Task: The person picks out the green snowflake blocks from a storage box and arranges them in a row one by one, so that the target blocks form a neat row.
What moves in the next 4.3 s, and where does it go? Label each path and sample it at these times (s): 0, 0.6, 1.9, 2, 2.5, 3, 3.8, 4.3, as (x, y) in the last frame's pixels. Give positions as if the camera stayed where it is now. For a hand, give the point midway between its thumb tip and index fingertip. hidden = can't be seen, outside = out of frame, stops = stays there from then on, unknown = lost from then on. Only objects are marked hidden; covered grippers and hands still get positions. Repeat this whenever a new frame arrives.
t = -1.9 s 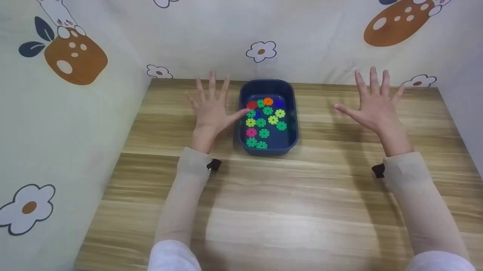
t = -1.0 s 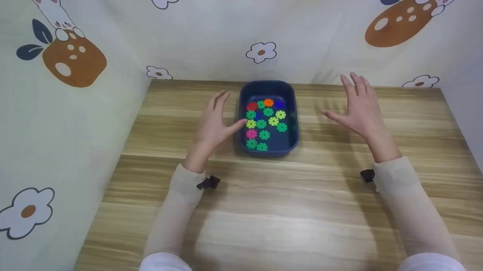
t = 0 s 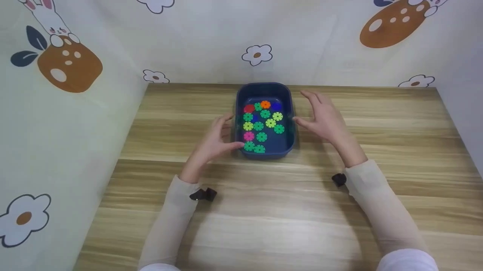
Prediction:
green snowflake block: (262, 137) (262, 137) hidden hidden hidden (259, 138) (255, 132) (257, 129)
right hand: (295, 108) (270, 116) (246, 139) (246, 138) (256, 136) (255, 139) (250, 127) (254, 125)

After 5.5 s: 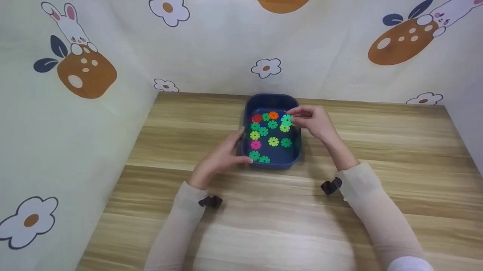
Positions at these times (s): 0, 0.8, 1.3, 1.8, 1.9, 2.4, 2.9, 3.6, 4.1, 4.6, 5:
green snowflake block: (287, 120) (305, 113) (314, 115) (316, 120) (316, 121) stops
right hand: (287, 119) (306, 113) (315, 115) (318, 119) (318, 120) (316, 123) (317, 121) (318, 118) (313, 115) (294, 115) (270, 125)

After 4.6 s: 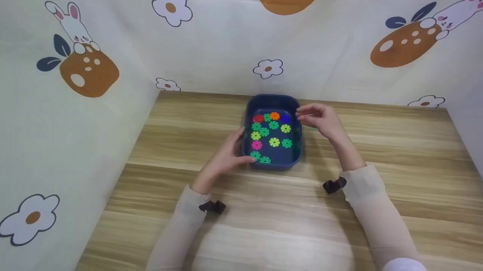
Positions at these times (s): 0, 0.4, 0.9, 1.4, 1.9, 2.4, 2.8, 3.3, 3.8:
green snowflake block: (255, 156) (255, 156) (255, 156) (255, 156) (256, 157) (257, 159) (255, 156) (254, 143) (264, 131)
right hand: (296, 116) (271, 126) (256, 143) (252, 155) (251, 163) (253, 159) (253, 154) (254, 142) (264, 130)

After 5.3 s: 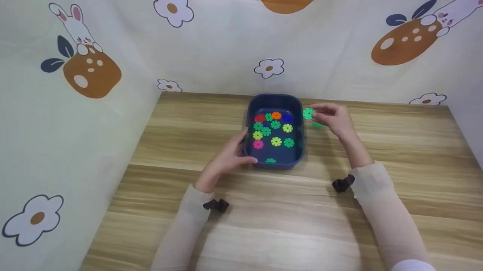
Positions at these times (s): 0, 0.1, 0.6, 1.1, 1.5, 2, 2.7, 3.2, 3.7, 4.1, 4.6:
green snowflake block: (308, 114) (312, 114) (320, 115) (325, 118) (328, 123) stops
right hand: (309, 113) (311, 114) (321, 116) (327, 119) (329, 124) (330, 124) (332, 122) (325, 117) (310, 117) (298, 120) (277, 129)

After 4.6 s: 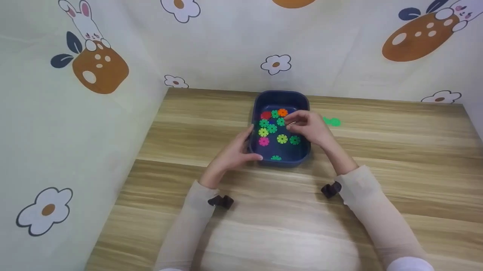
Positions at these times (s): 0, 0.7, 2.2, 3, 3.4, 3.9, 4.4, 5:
green snowflake block: (276, 158) hidden (269, 155) (293, 119) (326, 105) (347, 109) (349, 118) (348, 121)
right hand: (283, 126) (270, 161) (267, 156) (290, 120) (322, 107) (344, 110) (349, 118) (348, 122)

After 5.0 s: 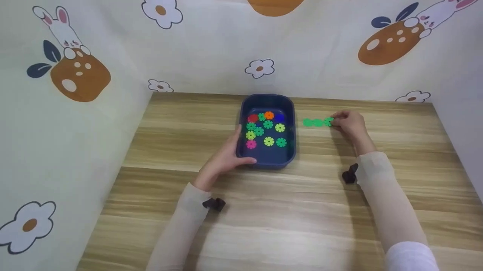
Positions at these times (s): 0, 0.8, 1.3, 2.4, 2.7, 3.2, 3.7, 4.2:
green snowflake block: (259, 131) (259, 131) (259, 131) (259, 131) (257, 135) (254, 143) (252, 144) (248, 144)
yellow snowflake block: (251, 135) (251, 135) (251, 135) (251, 135) (251, 135) (249, 145) (246, 147) (247, 149)
right hand: (330, 122) (329, 123) (313, 113) (254, 122) (252, 131) (249, 144) stops

